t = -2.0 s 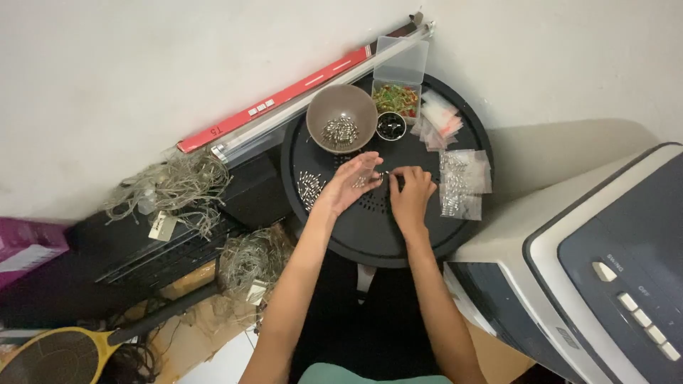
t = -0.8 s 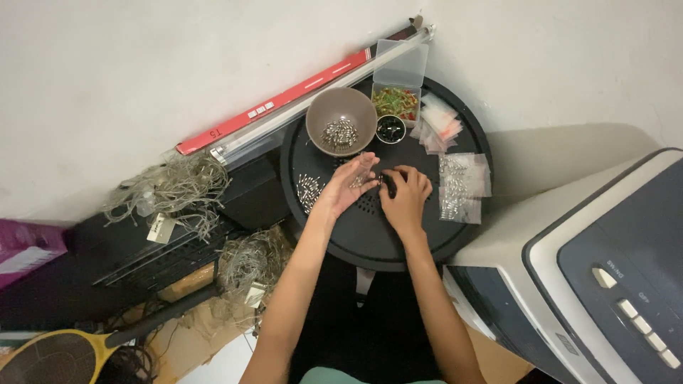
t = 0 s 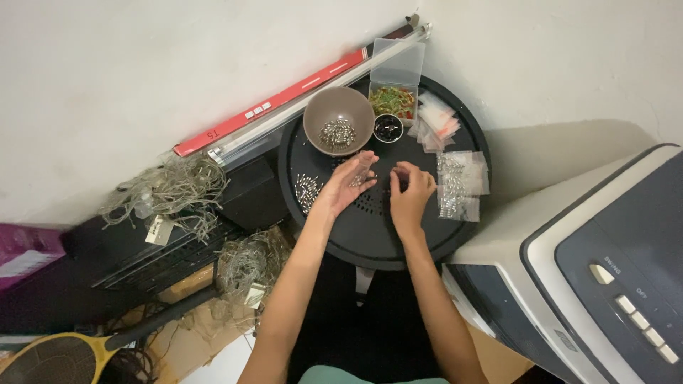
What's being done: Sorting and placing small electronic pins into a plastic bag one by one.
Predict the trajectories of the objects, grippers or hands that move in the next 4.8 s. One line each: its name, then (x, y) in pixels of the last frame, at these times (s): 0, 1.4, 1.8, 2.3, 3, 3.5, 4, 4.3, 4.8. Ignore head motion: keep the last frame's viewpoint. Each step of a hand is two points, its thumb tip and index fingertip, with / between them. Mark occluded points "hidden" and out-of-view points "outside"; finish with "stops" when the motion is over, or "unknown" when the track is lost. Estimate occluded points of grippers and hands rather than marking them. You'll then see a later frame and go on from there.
small clear zip bag of metal pins: (360, 176) (359, 175) (359, 175) (358, 174) (358, 175) (357, 175) (358, 174) (365, 180) (374, 184)
tiny silver metal pin: hidden hidden hidden (378, 178) (379, 179) (379, 179) (378, 176) (396, 169) hidden
left hand: (361, 160)/(372, 155) (356, 160)/(369, 154) (355, 159)/(369, 153) (355, 159)/(369, 153) (356, 160)/(369, 153) (355, 160)/(369, 153) (354, 159)/(369, 152) (370, 166)/(383, 160) (380, 174)/(396, 171)
right hand: (394, 172)/(398, 166) (376, 182)/(381, 176) (375, 182)/(379, 177) (379, 181)/(380, 179) (379, 185)/(383, 179) (379, 185)/(381, 178) (379, 180)/(378, 179) (400, 169)/(404, 168) (391, 172)/(389, 176)

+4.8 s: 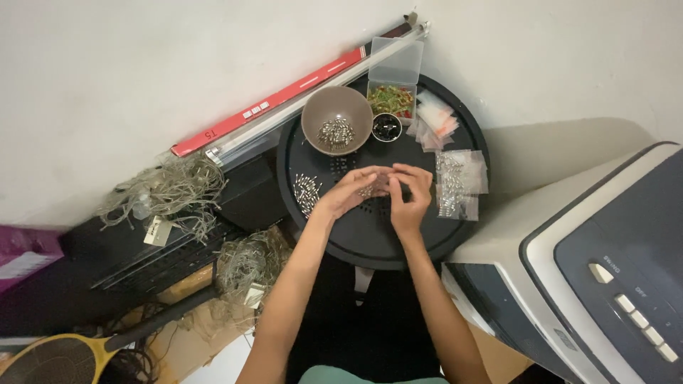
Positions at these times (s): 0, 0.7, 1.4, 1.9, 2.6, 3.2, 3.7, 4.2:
small clear zip bag of metal pins: (374, 185) (372, 168) (386, 162) stops
left hand: (379, 175)/(395, 171) (361, 153)/(383, 147) (388, 179)/(382, 166) (390, 177)/(386, 168) (387, 174)/(384, 169) (385, 173)/(380, 165) (386, 174)/(384, 167) (376, 166)/(382, 163)
right hand: (391, 173)/(389, 177) (379, 173)/(378, 174) (391, 170)/(389, 165) (386, 172)/(386, 168) (382, 176)/(390, 169) (386, 178)/(404, 158) (387, 174)/(389, 167) (392, 171)/(392, 167)

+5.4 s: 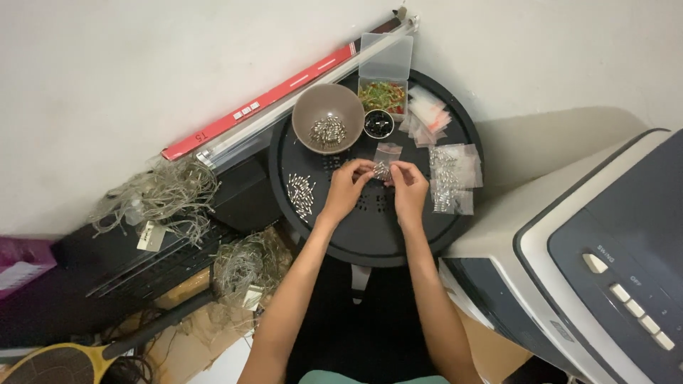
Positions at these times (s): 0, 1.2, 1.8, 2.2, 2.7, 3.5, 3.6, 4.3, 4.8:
small clear zip bag of metal pins: (385, 161) (387, 159) (384, 161) (383, 161) (379, 162) (372, 164) (373, 163) (381, 158) (382, 158)
right hand: (393, 166)/(392, 163) (391, 166)/(394, 163) (372, 174)/(382, 163) (374, 174)/(383, 163) (373, 176)/(381, 165) (376, 175)/(380, 167) stops

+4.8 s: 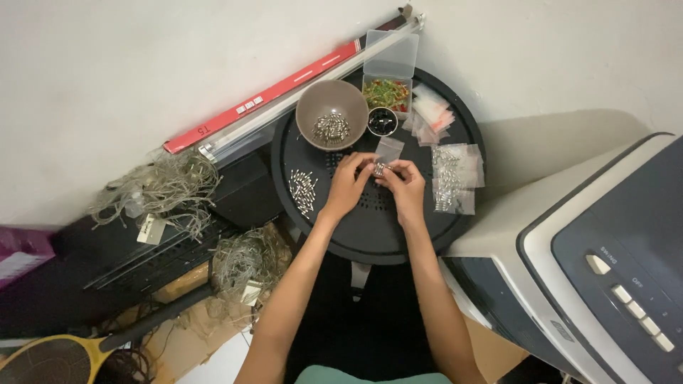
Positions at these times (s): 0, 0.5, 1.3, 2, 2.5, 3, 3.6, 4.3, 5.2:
small clear zip bag of metal pins: (386, 156) (395, 160) (387, 165) (389, 169) (384, 169) (382, 164) (378, 160) (374, 167) (380, 172)
left hand: (373, 162)/(378, 156) (380, 172)/(380, 161) (377, 166)/(376, 167) (377, 166)/(377, 170) (375, 166)/(372, 169) (379, 166)/(377, 169) (375, 164)/(376, 163) (377, 162)/(381, 161) (377, 164)/(381, 172)

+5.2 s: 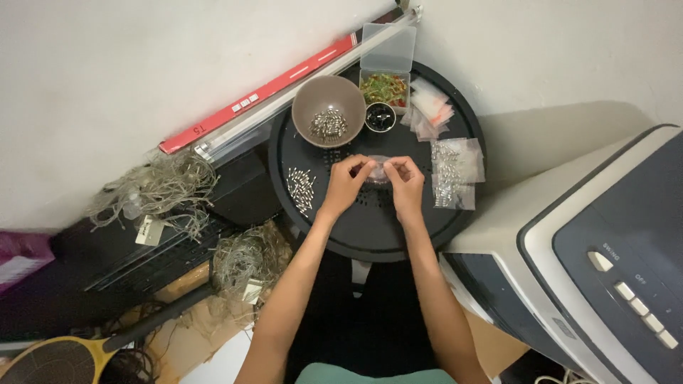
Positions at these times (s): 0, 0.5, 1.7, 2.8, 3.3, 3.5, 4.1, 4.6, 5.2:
small clear zip bag of metal pins: (378, 169) (377, 172) (466, 161) stops
left hand: (375, 161)/(379, 168) (376, 162)/(379, 170) (453, 166)/(445, 175) (314, 172)/(311, 167) (289, 174)/(286, 171) (289, 175)/(287, 174) (313, 167)/(309, 166) (376, 172)/(372, 170) (376, 179)/(377, 171)
right hand: (385, 161)/(384, 162) (381, 163)/(379, 166) (470, 167)/(495, 161) (326, 180)/(321, 171) (309, 182)/(307, 179) (309, 182)/(308, 179) (320, 172)/(318, 170) (385, 176)/(388, 177) (386, 176)/(387, 177)

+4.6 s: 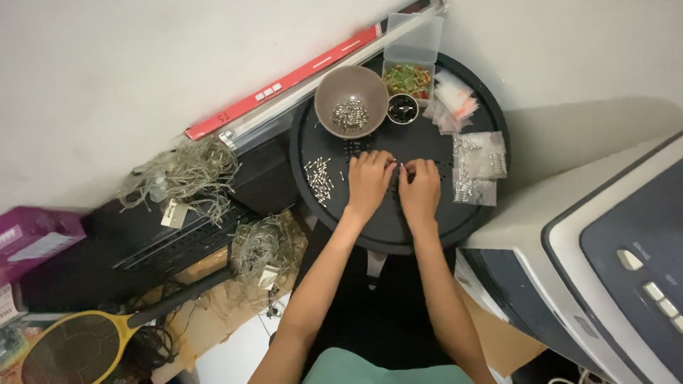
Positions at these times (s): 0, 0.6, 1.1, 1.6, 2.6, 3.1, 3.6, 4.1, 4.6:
left hand: (396, 164)/(391, 162) (395, 171)/(397, 163) (364, 158)/(365, 152) (306, 155)/(304, 155) (290, 157)/(297, 168) (359, 163)/(356, 155) (395, 168)/(390, 162) (389, 174)/(391, 166) (391, 170)/(391, 160)
right hand: (404, 169)/(407, 170) (406, 169)/(406, 170) (395, 167)/(394, 166) (351, 171)/(355, 172) (331, 172)/(333, 173) (384, 152)/(385, 153) (411, 165)/(407, 162) (406, 173)/(403, 166) (404, 170)/(405, 162)

